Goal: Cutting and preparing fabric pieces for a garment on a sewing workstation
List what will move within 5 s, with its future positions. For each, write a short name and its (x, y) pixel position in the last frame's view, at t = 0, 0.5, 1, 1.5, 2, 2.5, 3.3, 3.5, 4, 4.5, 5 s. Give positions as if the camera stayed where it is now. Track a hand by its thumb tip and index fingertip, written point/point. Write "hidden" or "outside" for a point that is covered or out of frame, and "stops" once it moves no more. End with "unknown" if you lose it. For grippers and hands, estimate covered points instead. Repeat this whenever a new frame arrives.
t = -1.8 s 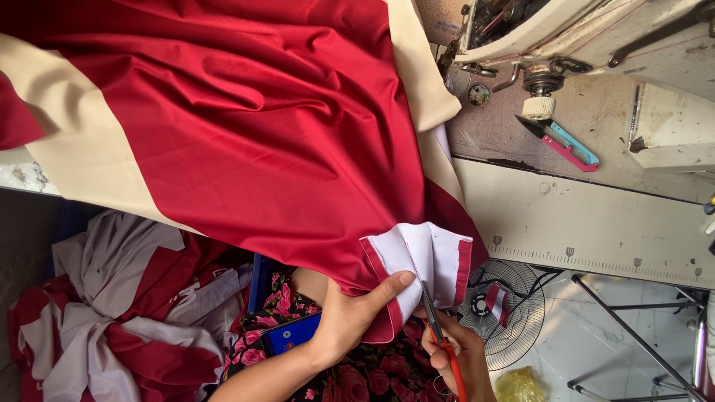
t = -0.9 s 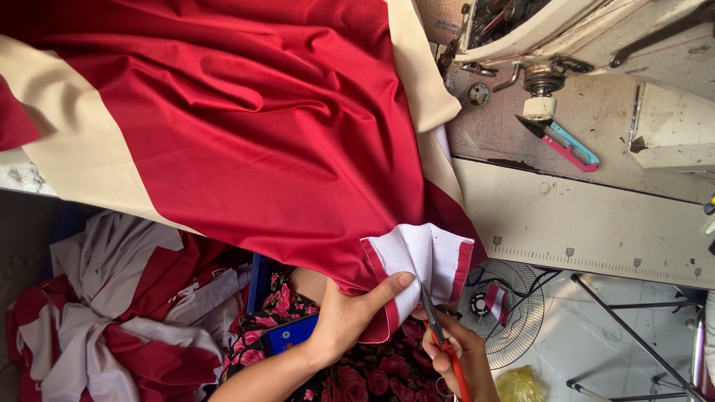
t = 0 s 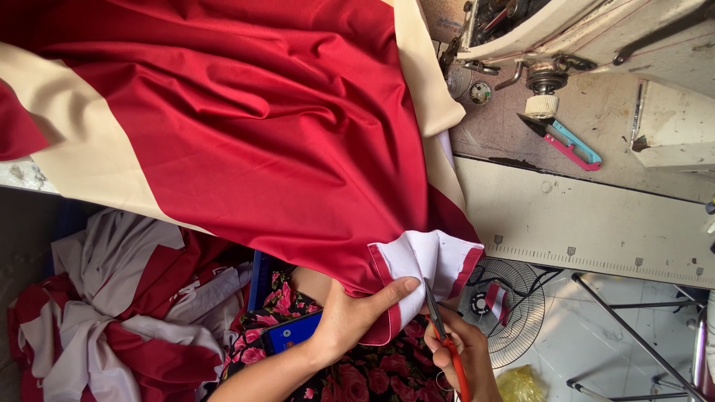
left hand: (413, 281)/(404, 275) (412, 281)/(401, 269) (412, 282)/(404, 275) (412, 284)/(405, 276) (412, 283)/(405, 275) (413, 284)/(406, 275) (412, 272)/(410, 267) (400, 258)/(400, 247) (404, 263)/(401, 264) (404, 266)/(402, 261) (406, 262)/(404, 253)
right hand: (441, 353)/(416, 319) (439, 354)/(425, 337) (437, 351)/(424, 324) (441, 352)/(425, 336) (438, 350)/(421, 324) (437, 350)/(419, 308) (426, 347)/(417, 303) (433, 349)/(418, 305) (438, 349)/(413, 311) (440, 350)/(409, 321) (441, 349)/(409, 312)

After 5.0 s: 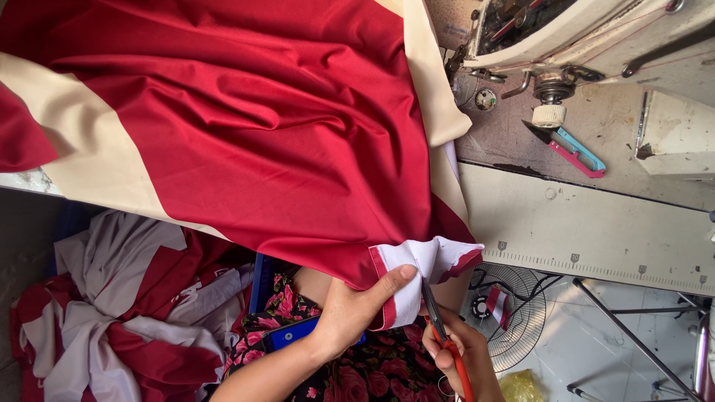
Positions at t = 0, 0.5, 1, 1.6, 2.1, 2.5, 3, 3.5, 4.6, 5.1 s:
left hand: (410, 268)/(408, 258) (417, 267)/(413, 267) (419, 270)/(412, 278) (419, 270)/(412, 279) (422, 275)/(416, 276) (423, 275)/(418, 276) (423, 278)/(417, 280) (425, 279)/(418, 282) (424, 279)/(421, 268) (420, 275)/(422, 264)
right hand: (445, 355)/(411, 317) (450, 358)/(419, 315) (445, 354)/(422, 312) (444, 357)/(430, 337) (451, 355)/(445, 350) (450, 356)/(440, 349) (451, 356)/(441, 350) (452, 353)/(442, 347) (447, 352)/(431, 333) (439, 348)/(425, 306)

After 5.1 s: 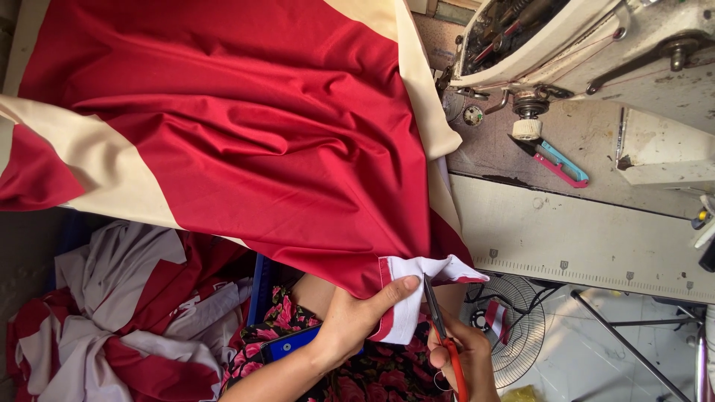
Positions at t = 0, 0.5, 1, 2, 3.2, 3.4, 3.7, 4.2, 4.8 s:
red and cream fabric garment panel: (289, 171) (286, 160) (259, 145) (235, 131) (261, 126) (250, 125) (255, 129) (259, 130) (251, 138)
red-handled scissors: (446, 339) (516, 358) (645, 226) (639, 219) stops
left hand: (413, 280)/(415, 269) (403, 266)/(405, 254) (386, 237)/(390, 232) (292, 235)/(297, 219) (355, 239)/(361, 230) (340, 257)/(317, 247) (376, 246)/(325, 209) (359, 230)/(362, 236) (355, 305)/(369, 288)
right hand: (434, 352)/(421, 313) (493, 366)/(514, 301) (642, 253)/(663, 222) (457, 186)/(457, 173) (490, 249)/(476, 236) (420, 262)/(416, 242) (392, 219)/(380, 203) (394, 235)/(389, 237) (390, 247)/(388, 243)

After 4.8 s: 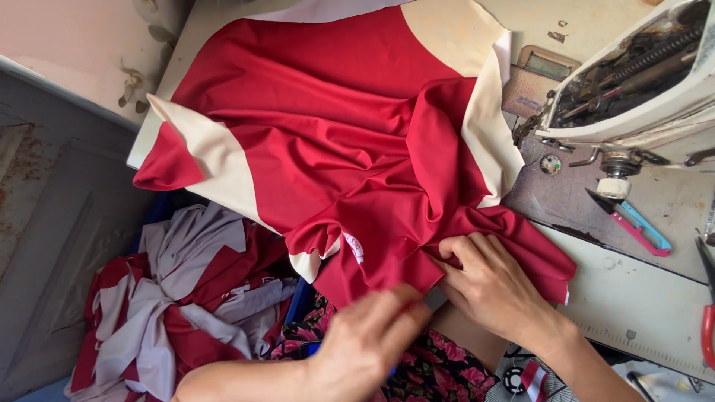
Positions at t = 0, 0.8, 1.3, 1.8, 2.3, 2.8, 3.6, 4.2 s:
red and cream fabric garment panel: (341, 156) (348, 149) (349, 147) (347, 143) (342, 161) (333, 144) (309, 136) (315, 136)
left hand: (409, 323)/(425, 309) (422, 265)/(443, 262) (434, 269)/(439, 267) (455, 259)/(429, 245) (427, 215)/(449, 177) (428, 195)/(440, 170) (364, 226)/(371, 184) (269, 251)/(241, 249)
right hand: (445, 277)/(443, 273) (468, 312)/(472, 307) (464, 346)/(493, 316) (451, 286)/(478, 272) (511, 271)/(496, 248) (473, 232)/(479, 223) (429, 248)/(431, 238) (420, 297)/(424, 268)

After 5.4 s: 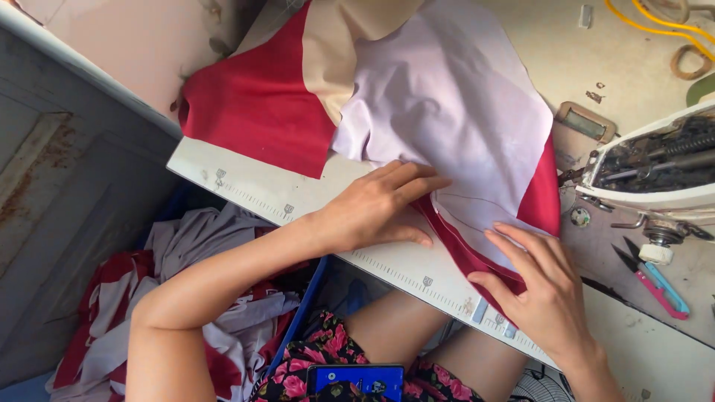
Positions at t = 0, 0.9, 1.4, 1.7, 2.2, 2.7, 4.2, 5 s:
red and cream fabric garment panel: (385, 123) (383, 135) (380, 138) (378, 137) (380, 140) (382, 143) (384, 145) (379, 151)
left hand: (429, 247)/(448, 186) (390, 233)/(400, 231) (389, 242)/(400, 238) (382, 258)/(393, 239) (394, 269)/(396, 243) (411, 269)/(409, 241) (381, 249)/(395, 243) (390, 261)/(394, 244)
right hand: (473, 270)/(487, 235) (478, 287)/(475, 280) (506, 307)/(495, 297) (505, 328)/(501, 304) (432, 312)/(443, 275) (489, 294)/(493, 282) (490, 328)/(501, 292) (486, 317)/(487, 294)

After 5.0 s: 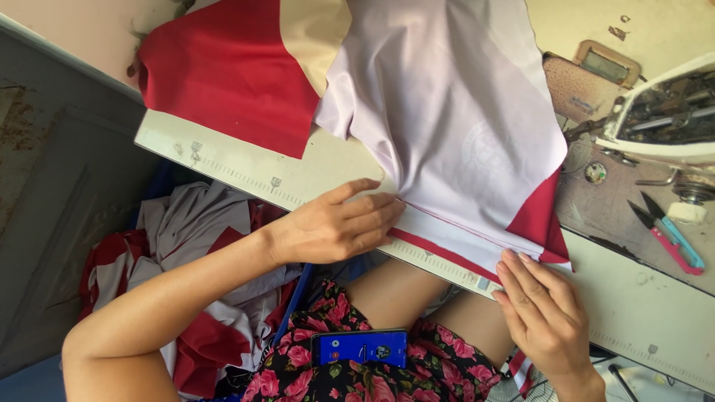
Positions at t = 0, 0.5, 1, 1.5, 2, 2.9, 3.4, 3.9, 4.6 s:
red and cream fabric garment panel: (374, 112) (379, 108) (380, 87) (379, 117) (395, 100) (381, 144) (371, 149) (378, 134) (373, 127)
left hand: (392, 236)/(395, 217) (428, 248)/(405, 218) (434, 196)/(411, 181) (399, 248)/(430, 238) (495, 161)/(468, 175) (427, 316)/(444, 284) (441, 237)/(445, 194) (415, 226)/(430, 210) (400, 228)/(410, 221)
right hand: (496, 288)/(498, 264) (529, 259)/(522, 249) (544, 240)/(545, 228) (538, 295)/(538, 269) (450, 278)/(454, 251) (535, 337)/(539, 312) (602, 338)/(586, 316) (521, 292)/(517, 278) (468, 229)/(472, 221)

